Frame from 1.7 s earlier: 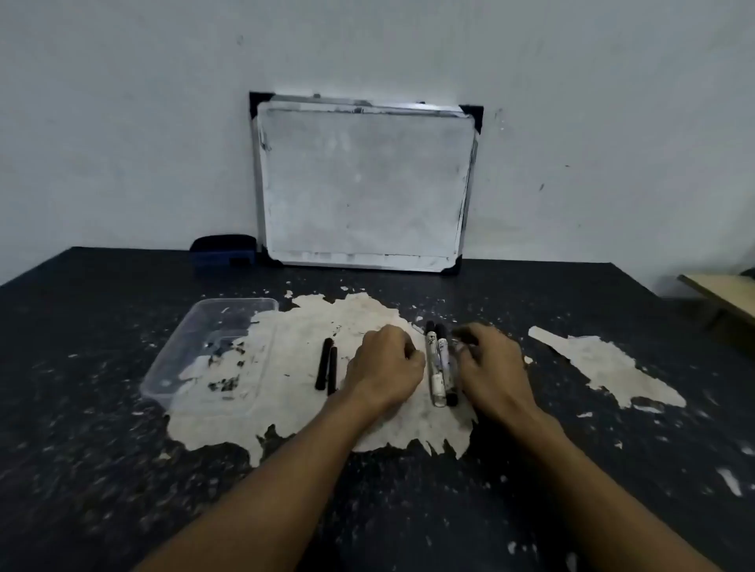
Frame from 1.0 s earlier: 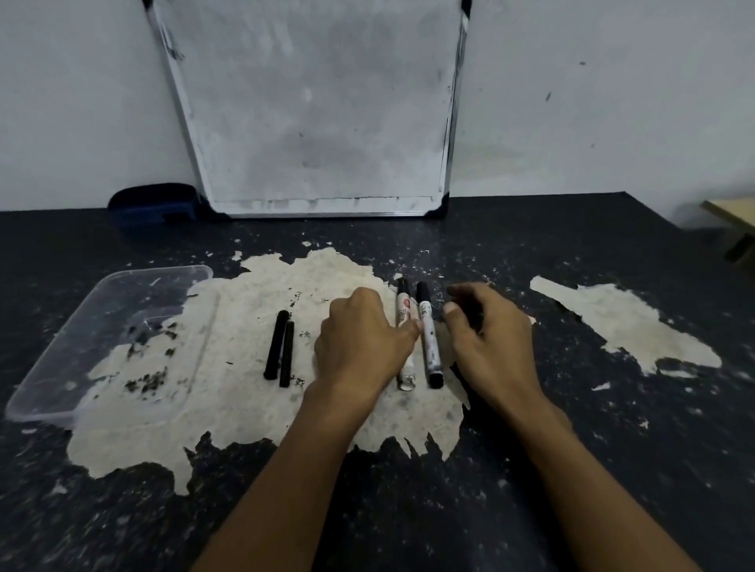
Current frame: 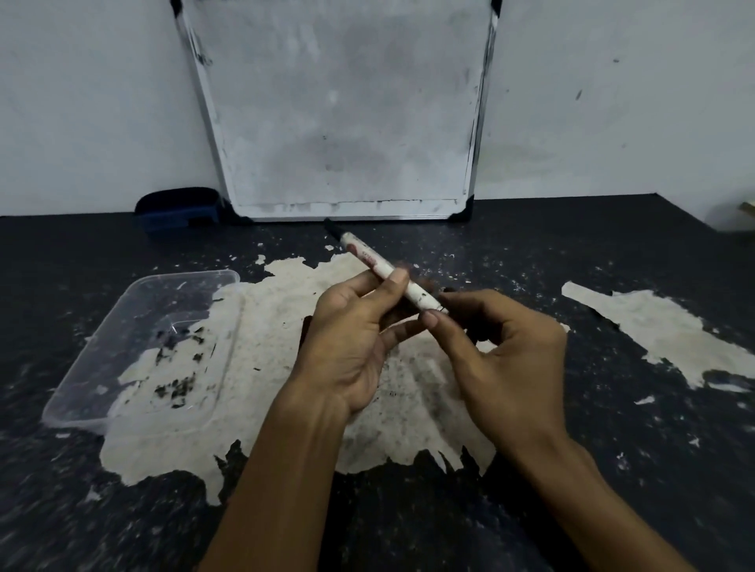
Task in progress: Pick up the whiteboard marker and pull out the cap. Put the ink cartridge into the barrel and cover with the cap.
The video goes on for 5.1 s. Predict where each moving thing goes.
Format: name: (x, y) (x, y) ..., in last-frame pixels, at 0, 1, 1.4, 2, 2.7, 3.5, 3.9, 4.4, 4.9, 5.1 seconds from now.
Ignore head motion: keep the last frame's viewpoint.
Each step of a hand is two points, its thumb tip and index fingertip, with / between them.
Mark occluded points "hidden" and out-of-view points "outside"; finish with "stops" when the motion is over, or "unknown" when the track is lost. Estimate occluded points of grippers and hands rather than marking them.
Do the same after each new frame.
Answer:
white marker with red label: (383, 267) (378, 265) (375, 284) (346, 284) (338, 280) (404, 263) (349, 257) (353, 282) (369, 283) (372, 281)
white marker end cap: (439, 310) (437, 312) (434, 325) (433, 313) (495, 330) stops
black ink cartridge: hidden hidden hidden hidden hidden hidden hidden (412, 329) (429, 328) (434, 323)
left hand: (406, 271)/(423, 275) (403, 275)/(413, 278) (402, 284)/(407, 299) (374, 270)/(382, 290) (349, 259)/(353, 274) (429, 297)/(433, 289) (387, 268)/(386, 279) (386, 283)/(381, 299) (400, 279)/(403, 306) (400, 277)/(404, 306)
right hand: (427, 314)/(432, 296) (430, 299)/(414, 347) (416, 323)/(425, 343) (430, 327)/(445, 305) (486, 329)/(512, 349) (444, 312)/(412, 322) (482, 296)/(444, 316) (467, 311)/(452, 311) (407, 348)/(434, 306) (420, 333)/(436, 309)

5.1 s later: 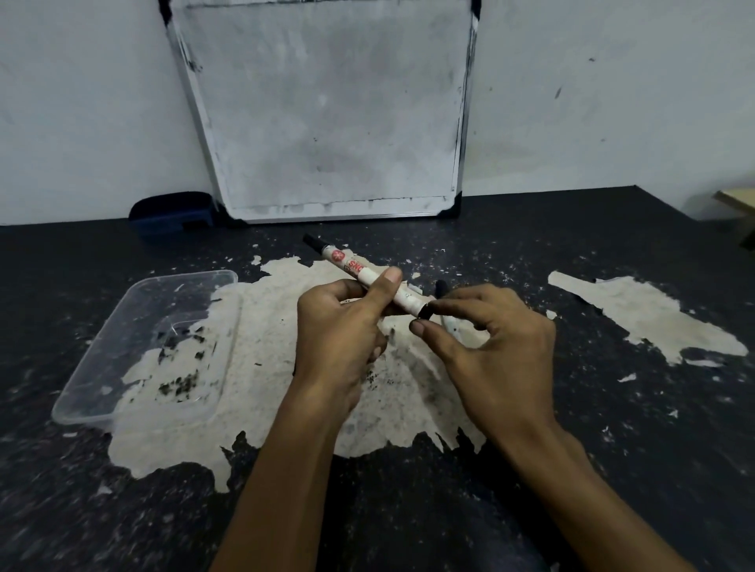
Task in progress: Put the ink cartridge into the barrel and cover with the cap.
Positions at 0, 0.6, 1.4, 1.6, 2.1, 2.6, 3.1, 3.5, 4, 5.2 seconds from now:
white marker with red label: (367, 274) (308, 234) outside outside outside (93, 262) (122, 257) (95, 264) (109, 263) (335, 246)
black ink cartridge: (427, 311) (451, 256) (166, 362) (166, 377) (161, 372) stops
black ink cartridge: (296, 338) (296, 338) (296, 338) (296, 338) (296, 338) (296, 338) (296, 338) (283, 339) (278, 339) (395, 262)
left hand: (393, 270)/(398, 298) (331, 220)/(343, 246) outside outside outside (102, 232)/(125, 277) (120, 234)/(168, 270) (106, 237)/(129, 281) (108, 238)/(154, 277) (340, 222)/(347, 249)
right hand: (414, 321)/(429, 299) (484, 252)/(494, 242) (140, 321)/(158, 288) (153, 335)/(160, 303) (143, 314)/(159, 298) (332, 333)/(335, 330) (281, 341)/(305, 348) (282, 338)/(286, 345) (280, 326)/(283, 328) (407, 276)/(405, 244)

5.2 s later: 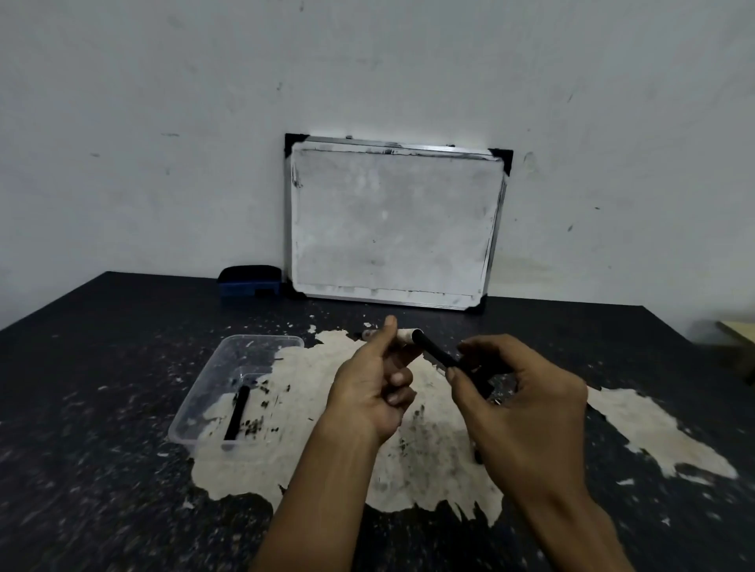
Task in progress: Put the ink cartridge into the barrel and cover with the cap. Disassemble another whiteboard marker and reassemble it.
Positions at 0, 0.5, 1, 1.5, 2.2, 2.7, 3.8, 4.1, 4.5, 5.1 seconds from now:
white marker with red label: (395, 336) (402, 345) (420, 341) (432, 340) (424, 350) (425, 353) (427, 337) (446, 355) (543, 417) (537, 426)
white marker end cap: hidden hidden hidden hidden (504, 410) (481, 358) (476, 376) (475, 394) (528, 476) (545, 479)
black ink cartridge: (442, 357) (457, 348) (440, 321) (453, 334) hidden hidden hidden hidden hidden hidden
left hand: (400, 318)/(405, 340) (424, 328)/(424, 350) (425, 322)/(436, 338) (434, 322)/(444, 344) (416, 335)/(425, 354) (432, 337)/(439, 359) (449, 341)/(450, 355) (453, 351)/(461, 374) (559, 430)/(536, 425) (483, 371)/(482, 391)
right hand: (450, 369)/(453, 348) (443, 352)/(442, 311) (446, 344)/(461, 312) (455, 352)/(461, 335) (505, 410)/(517, 398) (481, 371)/(488, 349) (466, 379)/(471, 364) (465, 412)/(472, 382) (524, 394)/(521, 409) (509, 408)/(525, 418)

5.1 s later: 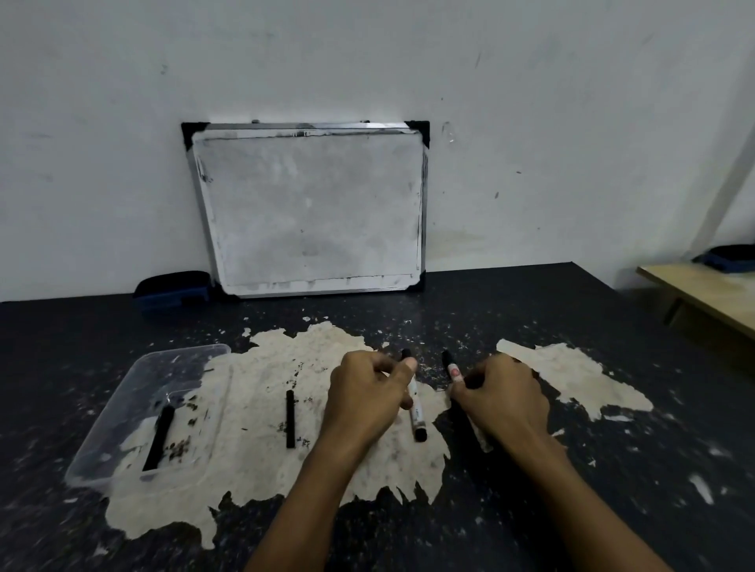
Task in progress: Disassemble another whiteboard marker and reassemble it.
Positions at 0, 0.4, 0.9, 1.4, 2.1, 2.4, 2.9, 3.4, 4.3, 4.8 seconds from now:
white marker with red label: (464, 397) (457, 397) (385, 383) stops
white marker with black print: (414, 397) (414, 397) (408, 391) (347, 376) (308, 372) (304, 373) (293, 369) (298, 370) (328, 387) (207, 340)
black marker end cap: (420, 435) (420, 435) (419, 437) (395, 421) (356, 393) (359, 389) (431, 414) (434, 415) hidden hidden
black ink cartridge: hidden hidden hidden hidden hidden hidden hidden hidden (388, 437) (335, 389)
left hand: (412, 350)/(414, 371) (399, 350)/(402, 367) (364, 339)/(369, 356) (359, 357)/(371, 370) (317, 356)/(330, 362) (314, 353)/(329, 369) (296, 352)/(312, 361) (312, 355)/(322, 367) (346, 377)/(347, 385) (226, 323)/(237, 336)
right hand: (448, 381)/(465, 389) (446, 374)/(466, 386) (398, 384)/(433, 396) (358, 381)/(369, 411) (347, 381)/(347, 429) (345, 393)/(355, 406) (416, 410)/(442, 422) (418, 410)/(444, 423) (356, 436)/(363, 420) (312, 412)/(330, 390)

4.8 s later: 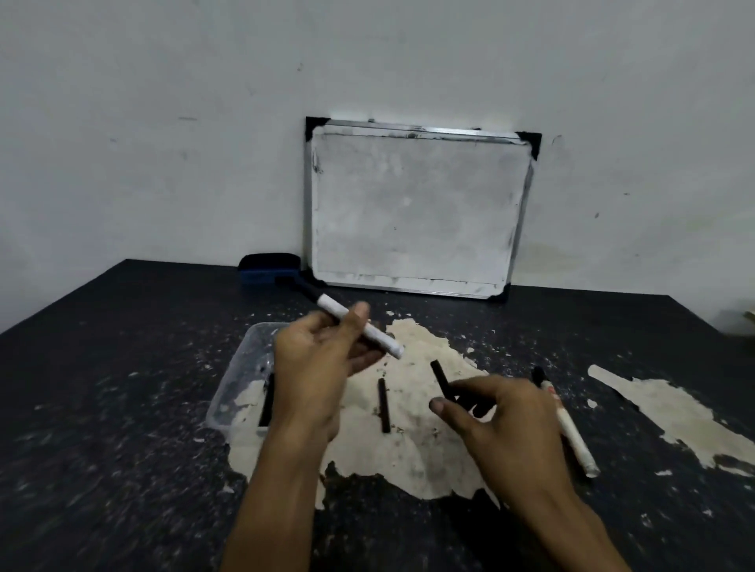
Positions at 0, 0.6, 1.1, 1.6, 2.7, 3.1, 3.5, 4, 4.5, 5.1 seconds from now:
white marker with black print: (349, 318) (145, 334) (174, 333) (284, 339) (411, 363) (435, 357) (419, 366) (426, 378) (431, 383) (432, 385)
black marker end cap: hidden (529, 429) (529, 429) (529, 429) (529, 429) (529, 429) (529, 429) (530, 427) (484, 392) (478, 399)
black ink cartridge: (383, 406) (383, 406) (383, 406) (380, 397) (478, 373) (447, 351) hidden hidden hidden hidden
black ink cartridge: (445, 384) (273, 393) (281, 399) stops
left hand: (360, 306)/(367, 319) (156, 315)/(163, 328) (184, 316)/(194, 327) (292, 319)/(304, 331) (418, 342)/(427, 360) (426, 341)/(447, 361) (412, 345)/(432, 367) (427, 358)/(439, 378) (436, 363)/(444, 379) (437, 366)/(447, 382)
right hand: (427, 402)/(440, 384) (282, 383)/(282, 354) (282, 352)/(288, 353) (378, 397)/(398, 398) (477, 390)/(481, 377) (452, 377)/(464, 326) (550, 401)/(554, 394) (523, 427)/(532, 421) (481, 406)/(483, 383) (472, 414)/(474, 391)

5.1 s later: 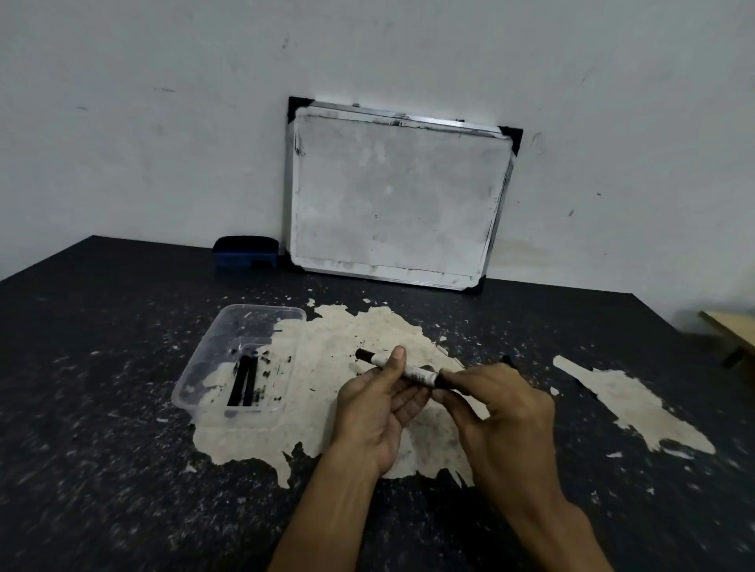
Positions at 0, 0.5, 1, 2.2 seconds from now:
white marker with red label: (507, 362) (507, 362) (507, 362) (553, 407)
white marker with black print: (401, 368) (410, 365) (474, 408) (508, 405)
black marker end cap: (445, 382) (458, 400) (478, 457) (512, 447)
left hand: (407, 350)/(416, 367) (421, 352)/(426, 361) (496, 397)/(465, 394) (517, 379)/(497, 391)
right hand: (439, 397)/(441, 375) (440, 408)/(447, 394) (546, 395)/(545, 388) (530, 407)/(524, 397)

